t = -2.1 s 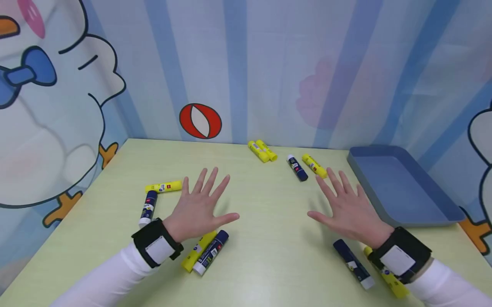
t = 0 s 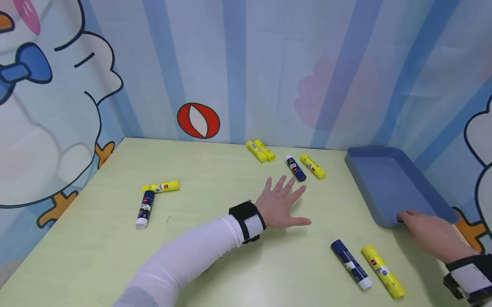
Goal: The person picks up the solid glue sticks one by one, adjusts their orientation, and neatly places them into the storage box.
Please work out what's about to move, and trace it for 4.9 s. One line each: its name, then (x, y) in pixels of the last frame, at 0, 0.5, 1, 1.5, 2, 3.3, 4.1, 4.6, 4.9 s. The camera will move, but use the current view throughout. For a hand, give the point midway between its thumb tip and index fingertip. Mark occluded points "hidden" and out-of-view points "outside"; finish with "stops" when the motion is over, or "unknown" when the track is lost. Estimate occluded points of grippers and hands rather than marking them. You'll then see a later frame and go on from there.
blue-gray plastic tray: (398, 186) (385, 186) (371, 189) (364, 193) (359, 195) (359, 198) (358, 198) (354, 198) (351, 201)
yellow glue stick: (383, 272) (383, 272) (383, 272) (383, 272) (379, 273) (374, 277) stops
left hand: (302, 200) (313, 198) (325, 204) (314, 209) (306, 206) (310, 199) (326, 224) (313, 218) (305, 217)
right hand: (389, 222) (360, 218) (336, 216) (325, 216) (334, 222) (370, 235) (365, 236) (377, 218) (377, 221)

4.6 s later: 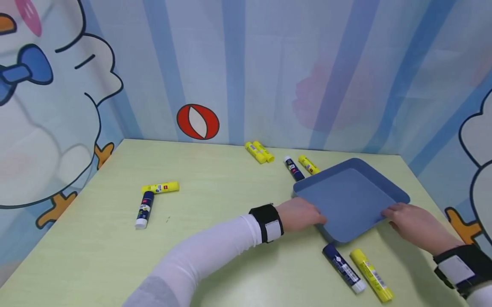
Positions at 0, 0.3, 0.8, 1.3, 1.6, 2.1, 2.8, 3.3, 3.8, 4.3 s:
blue-gray plastic tray: (351, 198) (349, 201) (337, 207) (320, 210) (312, 209) (294, 209) (272, 209) (268, 208) stops
yellow glue stick: (371, 275) (371, 275) (371, 275) (371, 275) (371, 275) (371, 275) (371, 275) (379, 289) (383, 290) hidden
navy glue stick with white end: (344, 268) (344, 268) (344, 268) (344, 268) (344, 268) (344, 268) (337, 272) (352, 273) (354, 272) (352, 264)
left hand: (311, 218) (304, 218) (287, 217) (266, 215) (257, 211) (240, 207) (222, 207) (217, 207) (218, 187) (218, 198)
right hand: (374, 219) (375, 221) (366, 230) (358, 236) (350, 240) (333, 242) (309, 242) (305, 240) stops

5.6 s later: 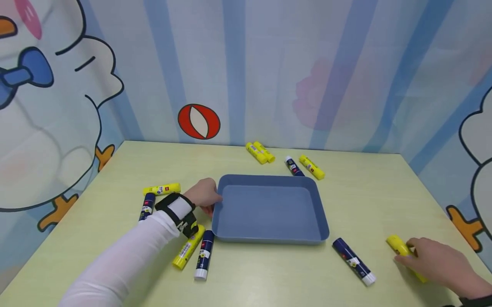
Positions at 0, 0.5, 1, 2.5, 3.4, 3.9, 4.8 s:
yellow glue stick: (407, 259) (404, 256) (330, 215) (235, 207) (227, 209) (223, 210) (223, 210)
right hand: (391, 250) (388, 247) (319, 210) (233, 202) (228, 208) (228, 205) (291, 200)

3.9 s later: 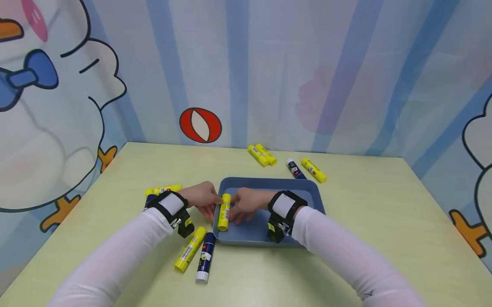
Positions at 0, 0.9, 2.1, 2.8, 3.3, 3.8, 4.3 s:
navy glue stick with white end: (356, 265) (356, 265) (355, 265) (353, 262) (335, 261) (284, 223) (255, 202)
right hand: (230, 207) (293, 202) (341, 252) (338, 252) (319, 250) (275, 215) (251, 196)

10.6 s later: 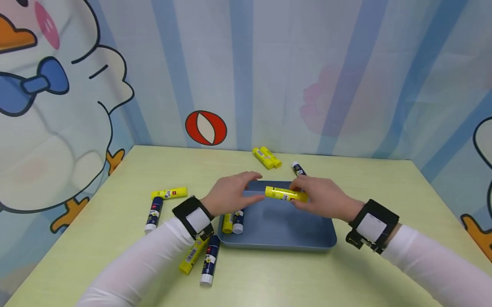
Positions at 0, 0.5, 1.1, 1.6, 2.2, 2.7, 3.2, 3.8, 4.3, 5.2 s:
yellow glue stick: (286, 194) (277, 202) (270, 186) (275, 182) (275, 184) (269, 195) (255, 211) (249, 216) stops
left hand: (261, 186) (266, 201) (261, 191) (267, 188) (258, 192) (226, 195) (224, 203) stops
right hand: (287, 195) (279, 202) (280, 175) (278, 174) (277, 175) (271, 178) (254, 194) (248, 201) (248, 201) (289, 158)

